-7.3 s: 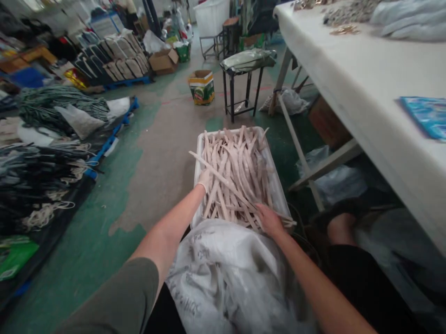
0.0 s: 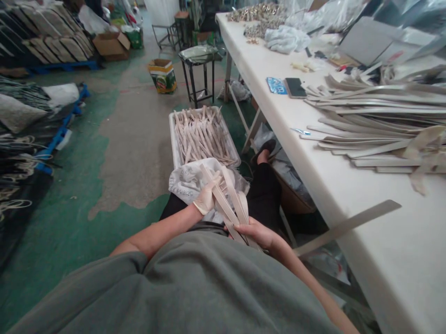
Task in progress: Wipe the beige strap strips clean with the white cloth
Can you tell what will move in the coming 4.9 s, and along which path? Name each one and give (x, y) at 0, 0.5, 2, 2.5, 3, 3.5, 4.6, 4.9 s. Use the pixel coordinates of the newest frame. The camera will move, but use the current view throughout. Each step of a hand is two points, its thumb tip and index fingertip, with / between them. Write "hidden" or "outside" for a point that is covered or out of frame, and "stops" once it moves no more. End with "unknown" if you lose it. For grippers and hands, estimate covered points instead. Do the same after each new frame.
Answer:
bundle of beige straps: (236, 213) (236, 214) (237, 216) (240, 213) (244, 207) (252, 200) (241, 205) (239, 209)
left hand: (220, 177)/(220, 171) (221, 177)/(229, 175) (244, 201)/(241, 198) (235, 187)/(240, 185) (241, 163)/(244, 165) (287, 183)/(278, 189) (230, 190)/(231, 200) (228, 199)/(226, 207)
right hand: (235, 227)/(226, 230) (239, 228)/(241, 235) (241, 190)/(230, 187) (254, 220)/(251, 224) (265, 253)/(259, 246) (298, 287)/(294, 279) (234, 210)/(222, 214) (234, 214)/(225, 219)

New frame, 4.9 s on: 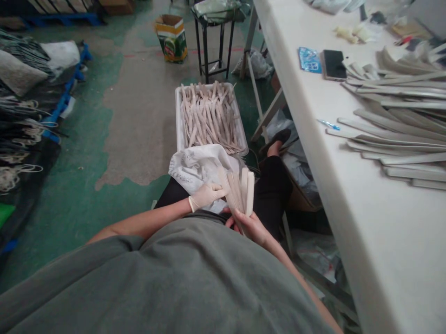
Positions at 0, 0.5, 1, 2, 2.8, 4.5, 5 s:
bundle of beige straps: (240, 204) (248, 205) (241, 205) (258, 204) (228, 181) hidden (237, 180)
white cloth sack: (200, 170) (200, 170) (200, 170) (209, 176) (199, 176) stops
left hand: (230, 192)/(227, 199) (225, 189)/(224, 198) (225, 188)/(221, 197) (220, 181)/(219, 182) (202, 184)/(211, 182) (224, 198)/(213, 194) (221, 180)/(225, 194)
right hand: (235, 210)/(224, 212) (237, 197)/(234, 201) (234, 195)/(233, 200) (249, 191)/(249, 193) (216, 178)/(218, 184) unknown

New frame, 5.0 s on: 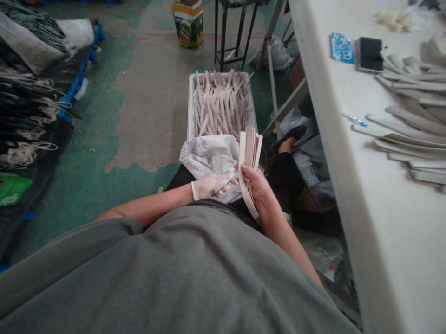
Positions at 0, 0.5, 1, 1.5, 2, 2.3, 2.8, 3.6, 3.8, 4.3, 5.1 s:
bundle of beige straps: (249, 172) (250, 173) (250, 174) (255, 175) (261, 184) (252, 184) (241, 182) (230, 181) (213, 170) (216, 177) (212, 178)
single beige strap: hidden hidden hidden hidden hidden (231, 186) (224, 183) (211, 180) (202, 175) (201, 180) (198, 178)
thin white sleeve: (229, 177) (232, 177) (232, 176) (220, 166) (38, 36) (178, 147) (201, 164) (188, 164) (178, 168) (164, 167) (160, 163)
left hand: (233, 170)/(235, 185) (233, 183)/(237, 184) (232, 190)/(233, 188) (215, 173)/(219, 177) (97, 57)/(101, 53) (204, 157)/(205, 160) (213, 165)/(213, 168) (202, 172)/(199, 174) (198, 170)/(197, 174) (196, 178)/(191, 178) (197, 176)/(192, 177)
right hand: (240, 166)/(237, 169) (242, 165)/(238, 169) (242, 165)/(238, 169) (246, 167)/(244, 170) (250, 181)/(251, 195) (239, 194)/(247, 207) (233, 189)/(240, 200) (218, 187)/(222, 191) (210, 180)/(216, 185) (211, 187)/(216, 191) (207, 185)/(212, 190)

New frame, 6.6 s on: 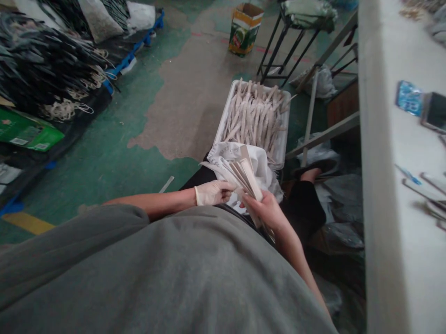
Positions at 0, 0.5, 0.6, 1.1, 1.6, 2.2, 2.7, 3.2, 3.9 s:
bundle of beige straps: (251, 186) (278, 198) (261, 189) (306, 223) (318, 190) (355, 209) (341, 243) (322, 190) (314, 208)
single beige strap: (236, 184) (249, 197) (242, 193) (232, 195) (242, 198) (281, 206) (247, 214) (263, 95) hidden
thin white sleeve: (217, 172) (222, 177) (224, 179) (232, 195) (240, 204) (279, 211) (247, 214) (263, 95) hidden
right hand: (242, 196)/(241, 197) (258, 204)/(257, 203) (250, 196)/(248, 195) (280, 224)/(274, 231) (302, 180)/(291, 172) (316, 196)/(305, 193) (325, 242)/(321, 242) (312, 185)/(309, 184) (299, 202)/(292, 203)

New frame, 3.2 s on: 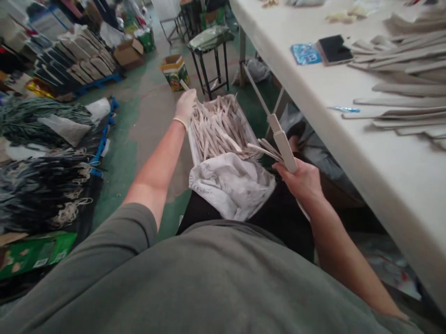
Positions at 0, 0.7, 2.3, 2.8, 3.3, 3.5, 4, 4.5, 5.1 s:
bundle of beige straps: (286, 162) (294, 180) (240, 170) (260, 148) (264, 145) (265, 144) (233, 179) (236, 178) (244, 182)
white cloth sack: (231, 186) hidden (222, 198) (219, 192) stops
thin white sleeve: hidden hidden hidden (234, 171) (235, 174) (236, 172) (225, 195) (227, 195) (208, 166)
right hand: (274, 164)/(275, 163) (278, 182)/(277, 186) (222, 177)/(224, 177) (242, 147)/(245, 149) (245, 141)/(248, 144) (244, 140)/(249, 143) (222, 187)/(228, 187) (230, 186)/(233, 187) (233, 182)/(231, 185)

